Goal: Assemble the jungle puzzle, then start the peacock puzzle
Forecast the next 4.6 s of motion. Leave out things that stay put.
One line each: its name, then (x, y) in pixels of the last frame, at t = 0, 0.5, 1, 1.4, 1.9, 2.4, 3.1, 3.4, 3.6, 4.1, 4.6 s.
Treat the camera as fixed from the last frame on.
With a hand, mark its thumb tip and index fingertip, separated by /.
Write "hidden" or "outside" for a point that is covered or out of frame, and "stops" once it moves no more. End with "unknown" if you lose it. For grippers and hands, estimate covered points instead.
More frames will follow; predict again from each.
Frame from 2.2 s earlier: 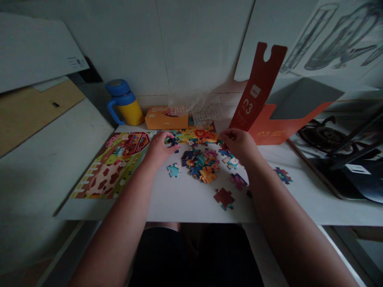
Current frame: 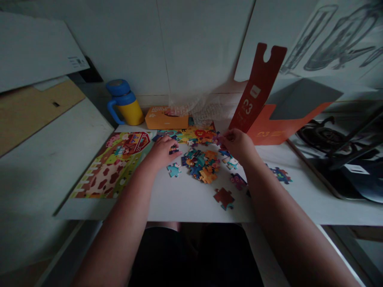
pink patterned puzzle piece: (219, 140) (213, 140) (207, 141) (203, 141) stops
teal puzzle piece: hidden hidden hidden hidden hidden hidden hidden (211, 152) (212, 152) (213, 141) (218, 135)
dark blue edge puzzle piece: (174, 148) hidden hidden hidden hidden hidden (158, 158) stops
left hand: (180, 152)/(179, 148) (190, 153)/(190, 148) (187, 152)/(188, 147) (193, 162)/(192, 151) (190, 152)/(191, 152) (177, 141)/(180, 141) (157, 148)/(159, 146) (164, 152)/(166, 149) (174, 151)/(175, 152) (185, 154)/(184, 153) (193, 162)/(189, 155)
right hand: (219, 137)/(223, 139) (216, 138)/(218, 139) (212, 142)/(211, 141) (209, 159)/(211, 149) (217, 143)/(217, 148) (215, 146)/(214, 146) (215, 166)/(216, 158) (215, 166)/(218, 156) (215, 161)/(215, 155) (214, 141)/(216, 138) (220, 137)/(221, 135)

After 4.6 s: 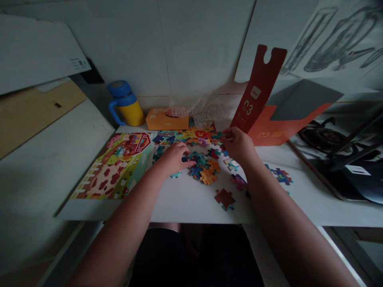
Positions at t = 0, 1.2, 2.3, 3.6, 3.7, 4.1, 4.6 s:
teal puzzle piece: (218, 136) (218, 143) (218, 143) hidden hidden hidden hidden
left hand: (194, 163)/(190, 156) (191, 167)/(189, 160) (196, 183)/(196, 167) (197, 182)/(195, 166) (197, 184)/(196, 168) (198, 183)/(201, 169) (197, 182)/(198, 170)
right hand: (221, 138)/(221, 136) (214, 173)/(211, 162) (210, 185)/(203, 169) (203, 164)/(208, 155) (205, 163)/(209, 156) (211, 175)/(211, 164) (215, 182)/(213, 172)

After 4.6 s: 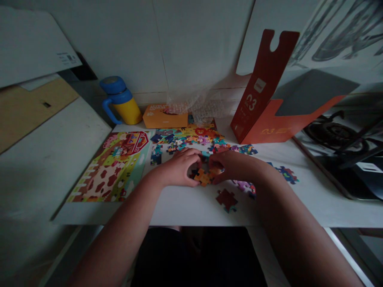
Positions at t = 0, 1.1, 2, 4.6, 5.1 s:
left hand: (197, 183)/(199, 170) (181, 192)/(190, 193) (200, 165)/(197, 156) (170, 136)/(169, 133) unknown
right hand: (217, 183)/(214, 172) (204, 165)/(205, 153) (215, 151)/(221, 144) unknown

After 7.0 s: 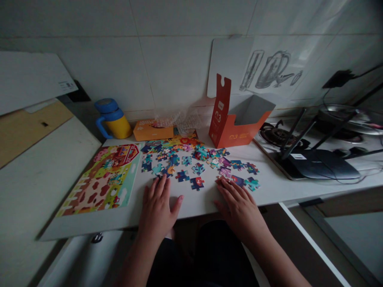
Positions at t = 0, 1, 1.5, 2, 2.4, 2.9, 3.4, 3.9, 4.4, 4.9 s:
pink and purple edge puzzle piece: (224, 172) (227, 171) (211, 173) (202, 179) (202, 181) (197, 189) (192, 200) (194, 190) (198, 182) (206, 173)
pink patterned puzzle piece: (187, 147) (187, 147) (187, 147) (187, 147) (187, 147) (187, 147) (188, 148) (189, 146) (192, 149) (195, 176)
left hand: (179, 197)/(174, 178) (180, 199)/(179, 184) (179, 199)/(178, 185) (178, 199)/(178, 185) (178, 199)/(178, 185) (176, 187)/(177, 182) (187, 150)/(187, 146) (189, 150)/(187, 143) (194, 155)/(191, 148) (195, 184)/(193, 175)
right hand: (219, 200)/(216, 187) (227, 173)/(230, 168) (216, 173)/(217, 171) (209, 179)/(208, 177) (205, 182)/(208, 182) (204, 191)/(198, 187) (199, 199)/(192, 196) (198, 193)/(195, 190) (200, 184)/(195, 174) (206, 176)/(204, 175)

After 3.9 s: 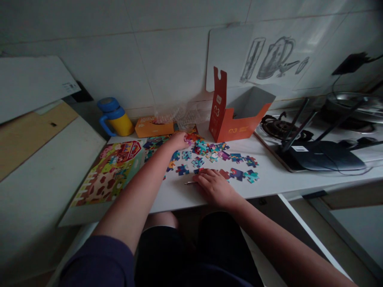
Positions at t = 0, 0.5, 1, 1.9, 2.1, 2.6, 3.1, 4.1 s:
pink and purple edge puzzle piece: (191, 183) (195, 174) (203, 166) (201, 168) (201, 168) (200, 178) (199, 182) (197, 182)
pink patterned puzzle piece: (189, 141) (191, 144) (194, 170) (193, 180) (193, 180) (189, 183) stops
left hand: (189, 145)/(187, 138) (193, 150)/(190, 143) (194, 178)/(192, 169) (199, 195)/(196, 185) (197, 196)/(197, 187) (191, 197)/(194, 189) (190, 196)/(194, 189) (189, 197)/(192, 193)
right hand: (197, 185)/(194, 183) (199, 177)/(194, 168) (205, 169)/(203, 169) (206, 170)/(207, 169) (205, 171)/(206, 170) (208, 179)/(204, 171) (205, 183)/(204, 177) (200, 183)/(200, 179)

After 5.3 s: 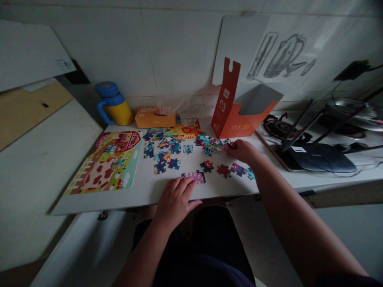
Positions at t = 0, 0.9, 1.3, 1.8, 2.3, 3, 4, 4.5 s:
dark purple puzzle piece: (231, 146) (201, 187) (200, 188) (196, 188) (192, 190) (198, 191) (201, 189) (201, 190)
left hand: (199, 202)/(198, 181) (199, 201)/(196, 182) (200, 202)/(193, 182) (197, 199)/(196, 184) (193, 196)/(194, 183) (197, 202)/(194, 193) (185, 186)/(193, 184) (200, 200)/(197, 187)
right hand: (226, 148)/(232, 153) (203, 188)/(205, 180) (202, 188)/(204, 182) (201, 189)/(201, 183) (201, 194)/(201, 183) (202, 186)/(202, 180) (206, 186)/(202, 185) (207, 184)/(204, 183)

